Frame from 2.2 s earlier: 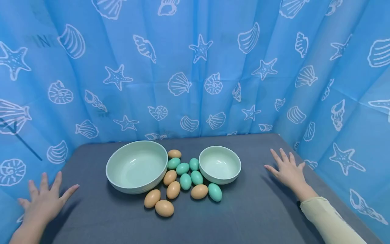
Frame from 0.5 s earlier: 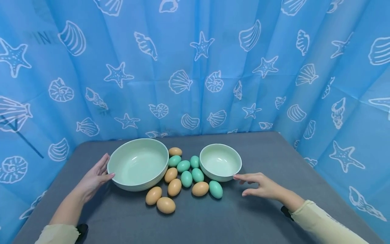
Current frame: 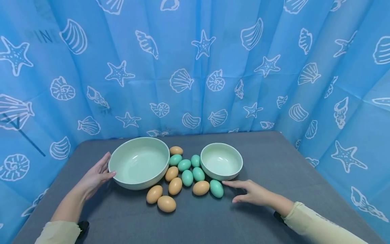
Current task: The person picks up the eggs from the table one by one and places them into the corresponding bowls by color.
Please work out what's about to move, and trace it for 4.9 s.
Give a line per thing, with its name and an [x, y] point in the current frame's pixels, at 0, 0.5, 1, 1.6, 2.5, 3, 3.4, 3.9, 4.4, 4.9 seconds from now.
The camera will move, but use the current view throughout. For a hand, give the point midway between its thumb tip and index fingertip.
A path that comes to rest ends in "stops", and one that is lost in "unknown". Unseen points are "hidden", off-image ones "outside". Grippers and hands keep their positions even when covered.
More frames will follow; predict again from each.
green egg: [216, 189] [216, 189] [215, 190] [216, 191] [211, 185] [200, 176] [193, 171] [181, 164] [176, 162] [168, 160]
right hand: [230, 192] [221, 191] [217, 191] [217, 192] [212, 184] [202, 175] [195, 170] [184, 162] [178, 161] [170, 159]

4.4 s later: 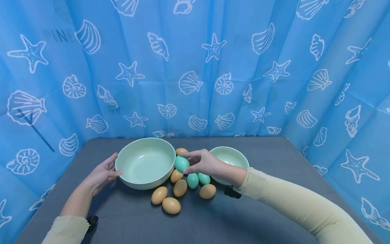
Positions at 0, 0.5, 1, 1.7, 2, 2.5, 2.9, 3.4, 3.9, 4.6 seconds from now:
green egg: [182, 164] [175, 161] [166, 158] [155, 156] [151, 156] [148, 164] [146, 173] [145, 174] stops
right hand: [185, 163] [177, 160] [170, 156] [158, 154] [154, 155] [151, 162] [148, 171] stops

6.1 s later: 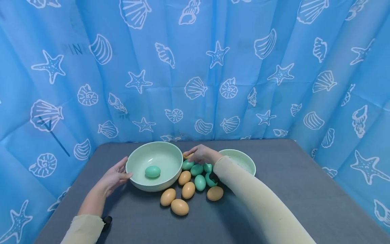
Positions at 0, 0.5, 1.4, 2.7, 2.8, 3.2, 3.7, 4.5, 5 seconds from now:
green egg: [188, 165] [188, 165] [187, 164] [186, 150] [185, 150] [178, 149] [163, 155] [161, 162] [160, 165]
right hand: [190, 159] [189, 160] [187, 164] [186, 148] [185, 148] [178, 147] [164, 152] [161, 160] [160, 165]

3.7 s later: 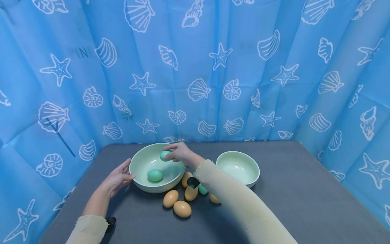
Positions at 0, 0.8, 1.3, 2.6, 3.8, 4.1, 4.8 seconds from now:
green egg: [166, 156] [163, 163] [163, 167] stops
right hand: [167, 153] [164, 161] [163, 166] [164, 164] [181, 152] [190, 157] [202, 177]

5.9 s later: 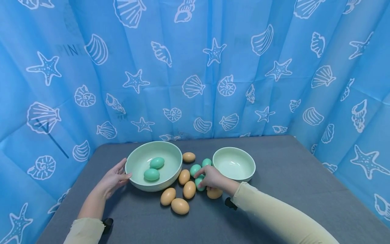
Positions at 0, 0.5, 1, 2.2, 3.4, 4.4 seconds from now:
green egg: [200, 183] [200, 182] [199, 174] [178, 161] [163, 162] [162, 167]
right hand: [198, 183] [199, 182] [199, 173] [180, 157] [164, 159] [162, 166]

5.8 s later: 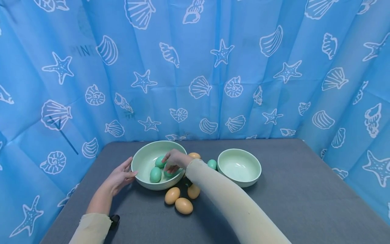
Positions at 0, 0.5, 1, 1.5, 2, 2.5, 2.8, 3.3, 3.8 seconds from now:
right hand: [167, 167] [170, 161] [183, 156] [196, 157] [199, 168] [200, 172] stops

